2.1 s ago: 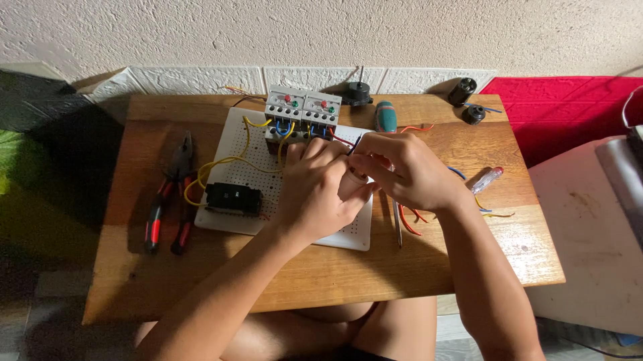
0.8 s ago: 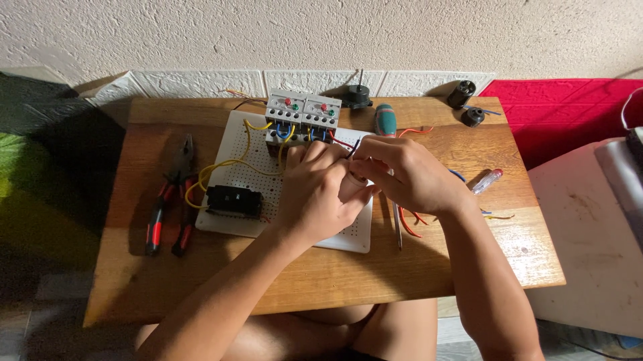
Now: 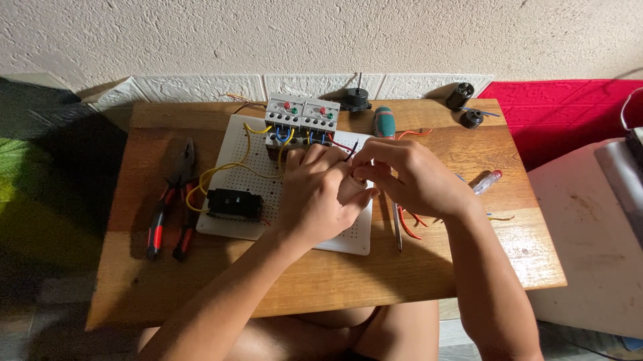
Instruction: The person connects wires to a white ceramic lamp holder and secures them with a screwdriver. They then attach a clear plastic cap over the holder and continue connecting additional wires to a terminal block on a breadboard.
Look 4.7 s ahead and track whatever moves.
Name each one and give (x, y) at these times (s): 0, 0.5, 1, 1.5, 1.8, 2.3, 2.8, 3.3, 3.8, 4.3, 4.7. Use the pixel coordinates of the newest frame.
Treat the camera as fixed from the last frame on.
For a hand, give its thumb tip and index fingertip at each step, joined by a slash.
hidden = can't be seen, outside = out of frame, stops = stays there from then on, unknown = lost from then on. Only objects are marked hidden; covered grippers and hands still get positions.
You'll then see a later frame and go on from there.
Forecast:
white ceramic lamp holder: (359, 182) (360, 182) (357, 178) (369, 172) (375, 160) (375, 155) (375, 157) (376, 159) (373, 161) (371, 162) (366, 172)
left hand: (375, 190)/(350, 180) (375, 190)/(350, 181) (368, 189)/(349, 181) (375, 190)/(353, 176) (348, 163)/(343, 154) (344, 164)/(353, 163) stops
right hand: (357, 167)/(361, 172) (354, 167)/(360, 171) (347, 184)/(368, 165) (366, 183)/(375, 146) (371, 169)/(374, 129) (383, 152)/(377, 120) (383, 155)/(376, 124) (382, 156)/(376, 128) (381, 161)/(375, 128) (379, 166)/(376, 131) (374, 183)/(375, 142)

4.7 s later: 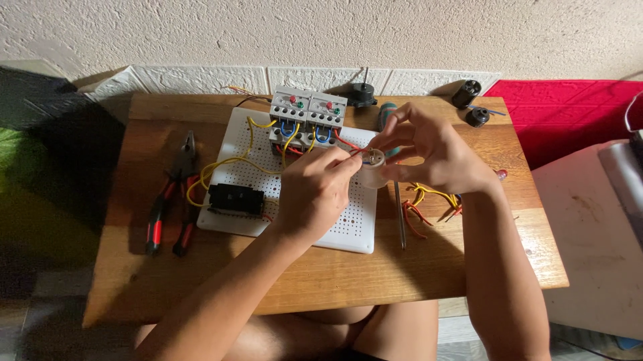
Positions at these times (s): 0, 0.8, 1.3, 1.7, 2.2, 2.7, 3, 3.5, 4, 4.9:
green-handled screwdriver: (388, 118) (388, 118) (388, 118) (388, 118) (392, 126) (533, 80) (542, 85) (553, 83) (543, 76) (462, 65)
white ceramic lamp holder: (374, 168) (372, 178) (369, 181) stops
left hand: (351, 163)/(365, 158) (359, 180)/(369, 170) (365, 190)/(368, 178) (368, 192)/(364, 184) (370, 195)/(365, 185) (365, 191)/(364, 183) (370, 192)/(366, 182) (369, 193)/(366, 180) (370, 196)/(363, 185) (372, 197)/(363, 185)
right hand: (382, 180)/(384, 138) (370, 196)/(370, 151) (369, 201)/(369, 155) (380, 181)/(376, 147) (385, 138)/(403, 113) (527, 97)/(594, 18) (539, 96)/(623, 56) (547, 90)/(627, 51) (530, 92)/(617, 39) (526, 51)/outside

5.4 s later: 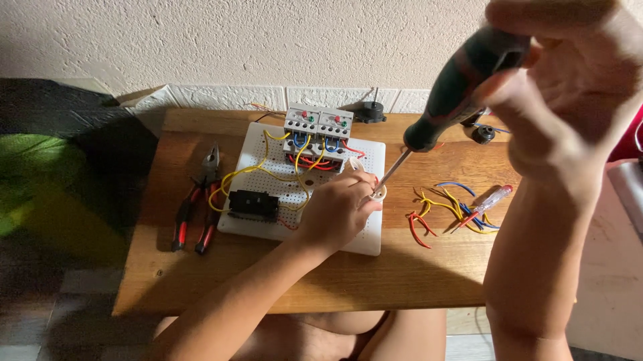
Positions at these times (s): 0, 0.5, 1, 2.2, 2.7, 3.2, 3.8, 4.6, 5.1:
green-handled screwdriver: (460, 90) (467, 92) (462, 89) (465, 92) (467, 103) (459, 102) (462, 97) (463, 95) (470, 94)
right hand: (488, 87)/(511, 22) (491, 85)/(529, 30) (460, 52)/(538, 55) (485, 72)/(519, 36) (517, 80)/(515, 39) (528, 78)/(506, 42) (490, 78)/(520, 48) (492, 73)/(519, 40) (518, 58)/(503, 25)

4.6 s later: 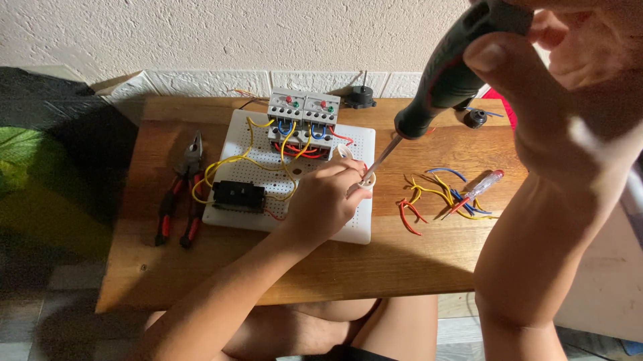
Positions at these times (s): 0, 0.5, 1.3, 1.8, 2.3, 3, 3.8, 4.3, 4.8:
left hand: (365, 192)/(361, 181) (367, 195)/(362, 181) (365, 193)/(361, 181) (362, 200)/(365, 144) (342, 174)/(354, 150) (369, 192)/(353, 188) stops
right hand: (483, 48)/(513, 11) (512, 30)/outside (508, 42)/outside (493, 38)/(515, 13) unknown

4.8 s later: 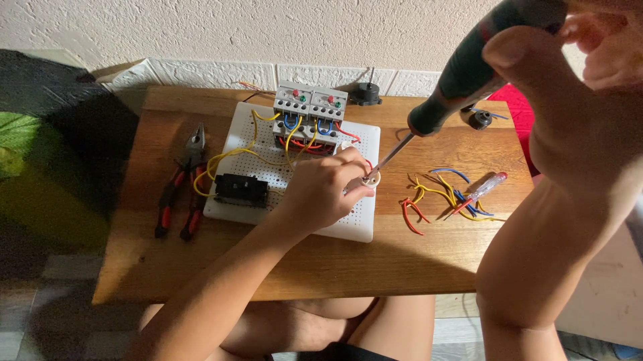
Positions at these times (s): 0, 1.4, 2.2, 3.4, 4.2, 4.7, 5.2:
left hand: (373, 192)/(359, 183) (371, 192)/(358, 183) (371, 192)/(371, 156) (371, 191)/(374, 151) (370, 190)/(374, 147) stops
right hand: (493, 30)/(507, 27) (502, 23)/outside (508, 33)/outside (490, 43)/(524, 2) (486, 56)/outside (466, 37)/(509, 20) (500, 45)/(504, 19)

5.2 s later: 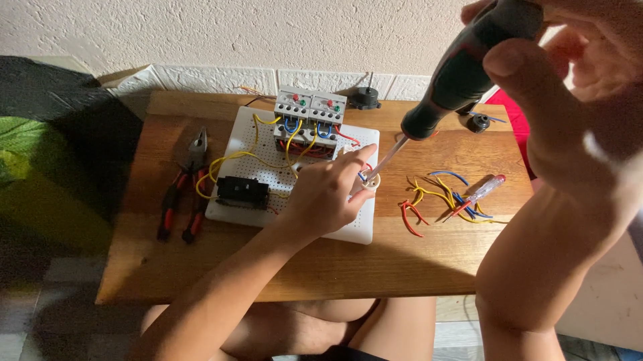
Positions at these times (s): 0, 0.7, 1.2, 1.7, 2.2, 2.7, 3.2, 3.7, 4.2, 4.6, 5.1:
green-handled screwdriver: (460, 75) (475, 79) (494, 80) (496, 54) (544, 43) (413, 126) (391, 136) (407, 129) stops
white ceramic lamp holder: (346, 151) (346, 151) (346, 151) (346, 151) (346, 151) (346, 151) (346, 151) (352, 159) (364, 157) (363, 161) (370, 161)
left hand: (369, 192)/(373, 148) (372, 193)/(373, 157) (371, 194)/(373, 155) (372, 193)/(374, 153) (373, 191)/(375, 152) (369, 198)/(378, 150) (348, 174)/(340, 150) (340, 171)/(344, 145) (353, 165)/(353, 147) (345, 167)/(352, 151) (340, 167)/(352, 167)
right hand: (493, 50)/(497, 25) (454, 42)/(518, 62) (453, 47)/(499, 24) (446, 37)/(466, 20) (529, 49)/(532, 76) (412, 93)/(413, 91) (393, 111)/(404, 105) (347, 171)/(354, 134) (365, 177)/(360, 142) (365, 180)/(360, 152) (374, 179)/(365, 153)

